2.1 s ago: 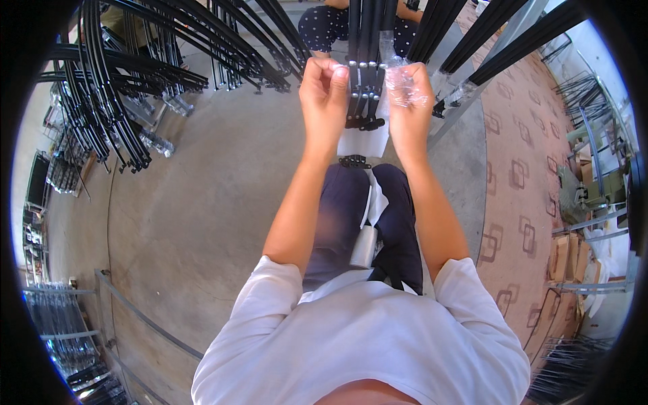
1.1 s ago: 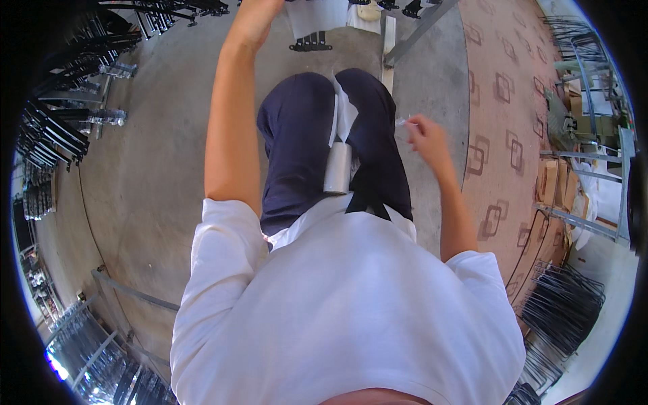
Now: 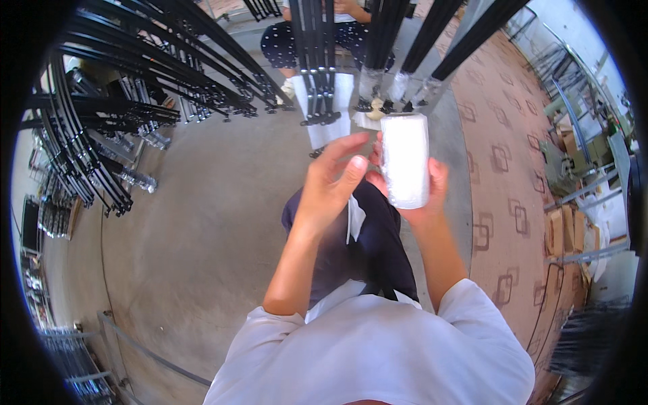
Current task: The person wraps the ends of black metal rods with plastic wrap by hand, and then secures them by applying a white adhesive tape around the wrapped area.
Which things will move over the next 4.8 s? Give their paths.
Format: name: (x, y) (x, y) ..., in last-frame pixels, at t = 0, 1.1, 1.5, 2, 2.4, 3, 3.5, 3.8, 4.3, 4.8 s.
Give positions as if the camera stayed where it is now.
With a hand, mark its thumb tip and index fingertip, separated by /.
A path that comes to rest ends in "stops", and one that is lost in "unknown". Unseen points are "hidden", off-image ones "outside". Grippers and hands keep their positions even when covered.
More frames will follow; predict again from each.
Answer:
roll of clear plastic wrap: (405, 161) (368, 158) (388, 127) (364, 60) (299, 58) (302, 78) (287, 118) (330, 122) (387, 130) (424, 129)
bundle of curved black metal rods: (315, 46) (315, 46) (315, 46) (315, 46) (317, 18) (340, 4) outside (351, 10) (357, 21) (355, 25)
white foam sheet: (326, 113) (326, 113) (326, 113) (326, 113) (323, 129) (326, 128) (323, 139) (329, 139) (340, 138) (352, 138)
left hand: (361, 153)/(364, 139) (330, 128)/(330, 128) (292, 112)/(299, 106) (299, 64)/(304, 68) (314, 67)/(307, 50) (318, 73)/(312, 54) (282, 126)/(310, 85) (353, 132)/(355, 93) (363, 102)/(355, 82) (360, 79)/(364, 66)
right hand: (434, 160)/(387, 136) (391, 158)/(358, 126) (391, 130)/(383, 93) (347, 62)/(364, 42) (315, 67)/(314, 46) (323, 69)/(344, 53) (328, 74)/(349, 46) (341, 73)/(349, 43) (417, 105)/(390, 85) (407, 110)/(409, 90)

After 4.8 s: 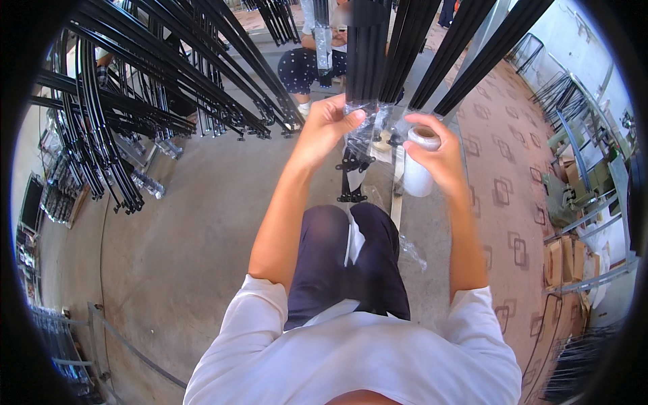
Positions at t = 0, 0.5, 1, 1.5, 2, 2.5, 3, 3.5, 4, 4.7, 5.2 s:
roll of clear plastic wrap: (420, 162) (429, 156) (363, 125) (320, 119) (280, 116) (266, 131) (330, 157) (361, 168) (394, 176) (328, 145) (372, 158)
bundle of curved black metal rods: (366, 66) (355, 74) (336, 78) (316, 78) (306, 79) (321, 78) (323, 79) (348, 78) (357, 79) (349, 96) (346, 108)
white foam sheet: (356, 167) (348, 169) (333, 174) (316, 196) (309, 201) (318, 193) (328, 189) (338, 185) (347, 181) (333, 181) (325, 181)
left hand: (367, 115)/(372, 103) (358, 117)/(364, 108) (321, 122)/(315, 104) (328, 123)/(331, 107) (293, 112)/(294, 103) (283, 135)/(281, 109) (355, 187)/(305, 131) (340, 136)/(334, 123) (351, 141)/(356, 122) (348, 204)/(329, 189) (325, 187)/(321, 187)
right hand: (408, 144)/(410, 126) (404, 132)/(413, 128) (335, 102)/(330, 83) (309, 97)/(305, 80) (298, 145)/(314, 119) (310, 138)/(315, 122) (323, 136)/(327, 121) (374, 159)/(373, 133) (404, 164)/(397, 145) (336, 150)/(330, 131) (361, 153)/(366, 131)

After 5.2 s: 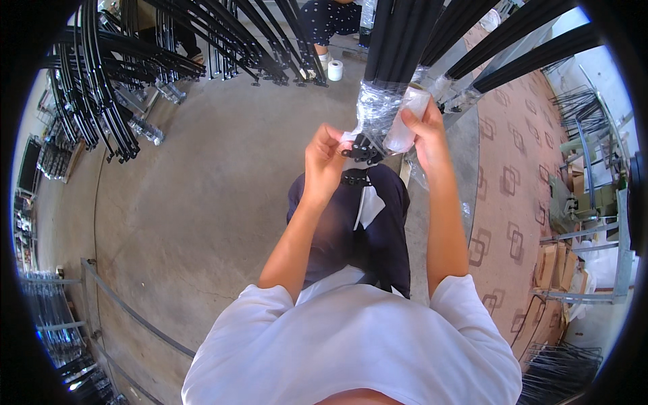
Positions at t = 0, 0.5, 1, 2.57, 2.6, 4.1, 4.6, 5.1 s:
roll of clear plastic wrap: (407, 119) (337, 105) (321, 118) hidden hidden (340, 203) (367, 206) (402, 195)
bundle of curved black metal rods: (392, 59) (383, 50) (391, 53) (365, 82) (364, 81) (435, 55) (408, 72) (392, 94)
left hand: (350, 142)/(346, 142) (346, 137)/(327, 107) (339, 145)/(336, 109) (357, 168)/(339, 124) (353, 169)/(336, 126) (345, 223)/(332, 186) (332, 185)/(336, 162) (366, 198)/(370, 153)
right hand: (397, 112)/(404, 89) (350, 110)/(338, 95) (347, 137)/(361, 113) (349, 143)/(344, 109) (347, 141)/(341, 109) (354, 178)/(367, 151) (366, 213)/(376, 181) (385, 201)/(402, 173)

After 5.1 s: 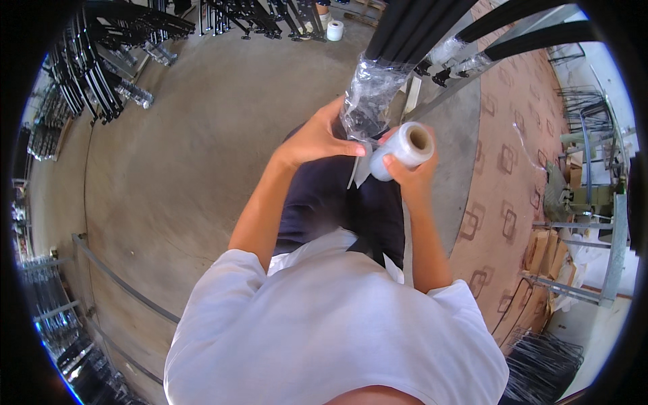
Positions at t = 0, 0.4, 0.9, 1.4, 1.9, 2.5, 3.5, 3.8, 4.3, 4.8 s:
roll of clear plastic wrap: (402, 151) (425, 94) (345, 87) (350, 71) (340, 95) (275, 168) (307, 165) (298, 146) (292, 142) (342, 196)
bundle of curved black metal rods: (397, 43) (394, 46) (372, 28) (386, 18) (393, 16) (490, 42) outside hidden (512, 28) outside
left hand: (363, 151)/(369, 105) (340, 118)/(354, 111) (333, 108)/(326, 62) (330, 117)/(359, 78) (311, 130)/(345, 85) (268, 214)/(300, 178) (314, 198)/(331, 161) (304, 174)/(323, 140) (277, 135)/(311, 129) (354, 202)/(346, 175)
right hand: (383, 156)/(404, 127) (378, 110)/(382, 68) (366, 101)/(353, 62) (339, 127)/(372, 90) (345, 133)/(366, 116) (394, 120)/(391, 93) outside outside/(478, 1) (485, 5)/(496, 11) (411, 93)/(419, 91)

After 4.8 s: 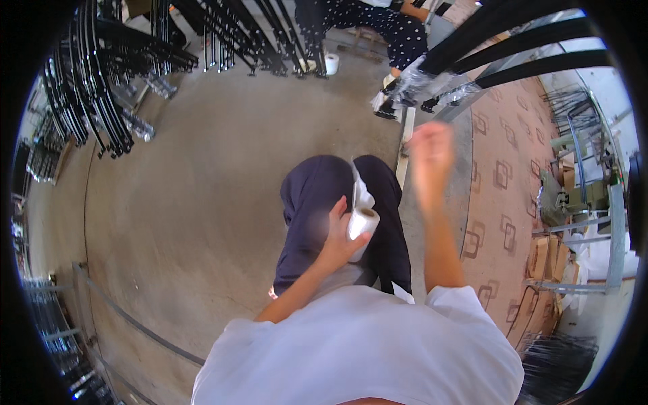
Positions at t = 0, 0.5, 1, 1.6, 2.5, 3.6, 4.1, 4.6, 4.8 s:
roll of clear plastic wrap: (359, 232) (356, 217) (299, 187) (269, 151) (286, 138) (304, 222) stops
bundle of curved black metal rods: outside outside outside outside outside outside outside (369, 2) (326, 21)
white foam sheet: hidden hidden (317, 147) (317, 147) (377, 97) (285, 31) (281, 12) (305, 72) (338, 153)
left hand: (367, 235)/(357, 210) (366, 222)/(349, 203) (314, 184)/(303, 180) (275, 154)/(271, 143) (301, 148)/(277, 129) (287, 74)/(290, 63) unknown
right hand: (419, 133)/(426, 130) (382, 205)/(378, 202) (324, 243)/(325, 241) (295, 257)/(298, 258) (381, 116)/(377, 110) (305, 2)/outside outside (359, 45)/(358, 38) (363, 120)/(363, 120)

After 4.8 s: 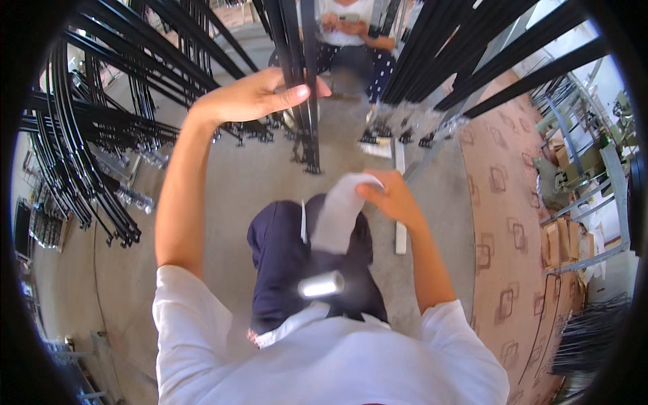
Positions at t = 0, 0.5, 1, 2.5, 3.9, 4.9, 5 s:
bundle of curved black metal rods: (300, 76) (311, 88) (309, 101) (306, 108) (324, 127) (336, 114) (331, 118)
white foam sheet: (339, 213) (321, 160) (328, 134) (340, 145) hidden (357, 163) (352, 164)
left hand: (312, 89)/(325, 86) (295, 146)/(320, 117) (293, 140)/(312, 123) (297, 145)/(318, 135) (319, 162)/(318, 149) (314, 161)/(319, 155) (311, 163)/(312, 157)
right hand: (358, 187)/(358, 184) (334, 159)/(333, 158) (332, 138)/(330, 132) (338, 145)/(335, 142) (318, 139)/(312, 135) (367, 164)/(363, 162) (361, 168)/(360, 165)

